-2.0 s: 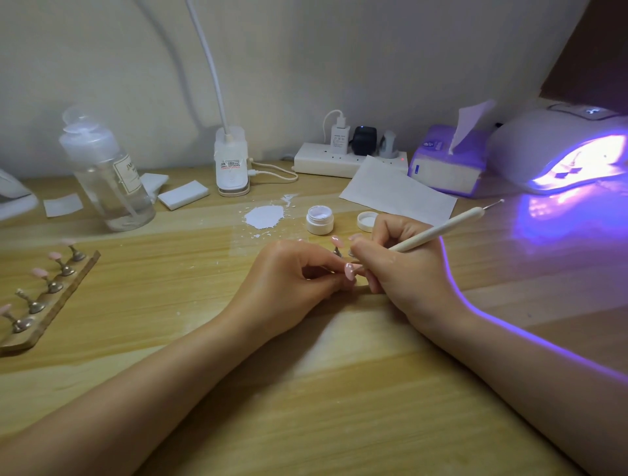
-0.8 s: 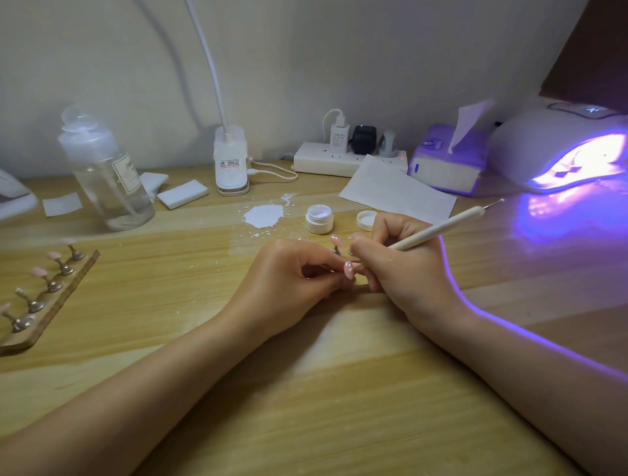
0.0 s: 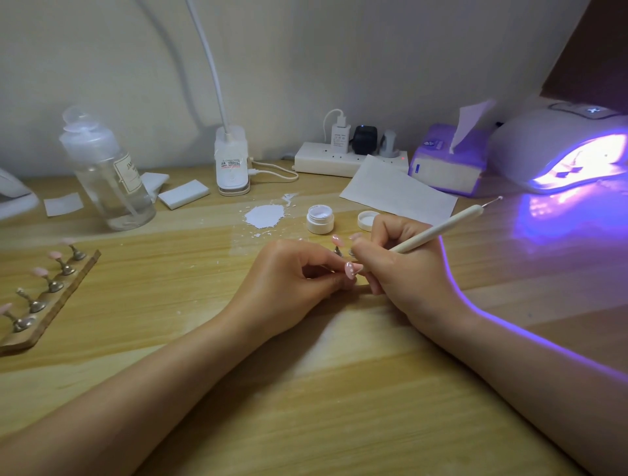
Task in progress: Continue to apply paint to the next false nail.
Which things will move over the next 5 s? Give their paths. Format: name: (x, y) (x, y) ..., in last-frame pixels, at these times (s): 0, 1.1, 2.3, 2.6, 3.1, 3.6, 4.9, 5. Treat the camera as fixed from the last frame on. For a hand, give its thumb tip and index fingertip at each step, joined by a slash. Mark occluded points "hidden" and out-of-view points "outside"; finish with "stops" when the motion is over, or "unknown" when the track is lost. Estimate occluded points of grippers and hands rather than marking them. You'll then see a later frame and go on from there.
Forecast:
white dotting pen: (432, 234) (432, 233) (449, 202) (371, 149) (339, 165) (438, 230) (428, 230) (427, 230)
left hand: (354, 279)/(365, 264) (355, 278)/(363, 271) (353, 276)/(357, 275) (353, 274)/(356, 275) (352, 272)/(357, 275) (351, 270)/(358, 273) (353, 273)/(363, 270) (351, 274)/(363, 269)
right hand: (345, 237)/(378, 258) (344, 238)/(379, 257) (357, 172)/(388, 209) (315, 146)/(333, 169) (302, 178)/(327, 185) (355, 199)/(372, 234) (346, 236)/(376, 253) (347, 237)/(377, 253)

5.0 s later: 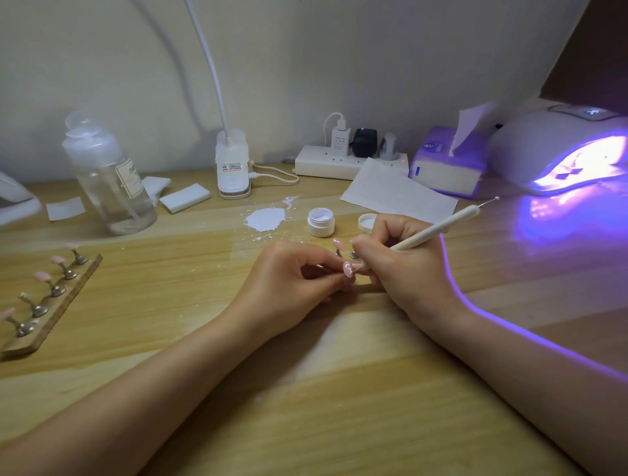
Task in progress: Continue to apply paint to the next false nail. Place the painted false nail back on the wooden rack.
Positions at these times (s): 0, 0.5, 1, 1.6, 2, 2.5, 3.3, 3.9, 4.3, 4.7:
white dotting pen: (428, 234) (428, 234) (428, 233) (428, 233) (428, 234) (448, 235) (457, 229) (450, 228) stops
pink false nail on metal holder: (347, 270) (348, 270) (349, 269) (348, 270) (348, 270) (350, 272) (323, 236) (320, 244) stops
left hand: (352, 277)/(364, 273) (355, 276)/(367, 272) (355, 277)/(367, 271) (355, 276)/(367, 270) (354, 277)/(366, 272) (353, 276)/(361, 278) (328, 237)/(327, 210) (328, 253)/(329, 218) (338, 264)/(333, 221) (344, 257)/(337, 234)
right hand: (348, 240)/(378, 256) (349, 241)/(376, 259) (346, 238)/(380, 260) (346, 240)/(378, 259) (348, 241)/(376, 261) (375, 224)/(403, 250) (392, 200)/(395, 235) (382, 208)/(389, 236) (380, 207)/(386, 237) (381, 205)/(384, 235)

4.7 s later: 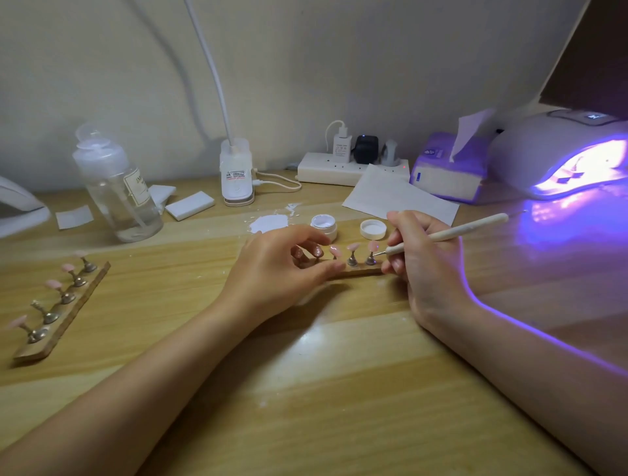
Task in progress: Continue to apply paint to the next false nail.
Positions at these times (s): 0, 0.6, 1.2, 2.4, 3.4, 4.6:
white dotting pen: (447, 234) (445, 234) (448, 234) (350, 175) (415, 150) (440, 238)
pink false nail on metal holder: (335, 252) (339, 256) (363, 274) (362, 277) (362, 274) (366, 281)
left hand: (346, 263)/(338, 240) (337, 255)/(339, 257) (356, 269)/(361, 270) (356, 280)/(367, 282) (358, 281)/(369, 282) (361, 285)/(372, 293)
right hand: (381, 212)/(384, 241) (380, 214)/(385, 244) (386, 206)/(391, 241) (315, 193)/(336, 200) (350, 132)/(376, 167) (359, 247)/(388, 263)

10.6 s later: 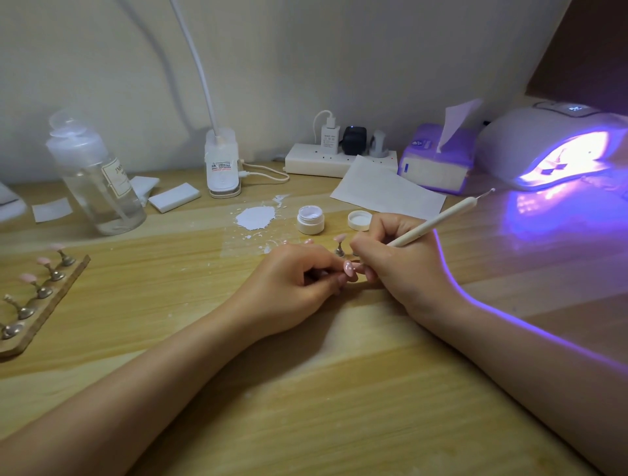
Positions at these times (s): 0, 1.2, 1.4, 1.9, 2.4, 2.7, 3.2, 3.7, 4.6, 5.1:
white dotting pen: (425, 228) (420, 229) (420, 228) (430, 228) (430, 242) (424, 240) stops
right hand: (353, 243)/(372, 256) (346, 245)/(369, 261) (346, 245)/(373, 261) (347, 219)/(374, 255) (342, 238)/(373, 246) (339, 240)/(377, 255) (342, 249)/(375, 257) (343, 249)/(374, 259) (342, 248)/(372, 256) (341, 254)/(374, 260)

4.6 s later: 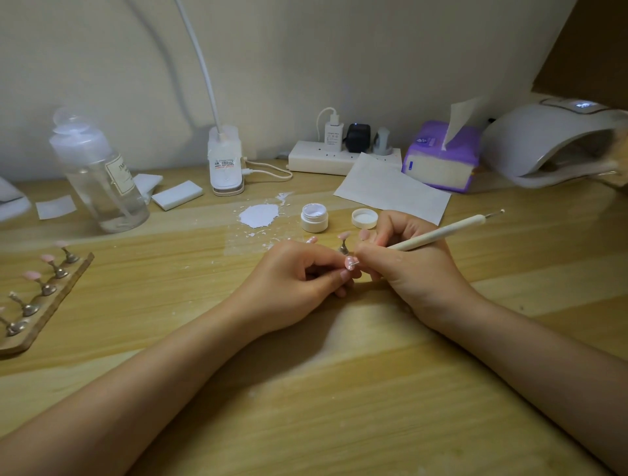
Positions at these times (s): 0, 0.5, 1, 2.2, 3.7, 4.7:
white dotting pen: (428, 238) (428, 238) (435, 236) (335, 171) (427, 235) (427, 235)
right hand: (347, 247)/(378, 254) (346, 252)/(380, 258) (349, 229)/(385, 247) (293, 190)/(324, 189) (350, 240)/(382, 251) (351, 240)/(381, 254)

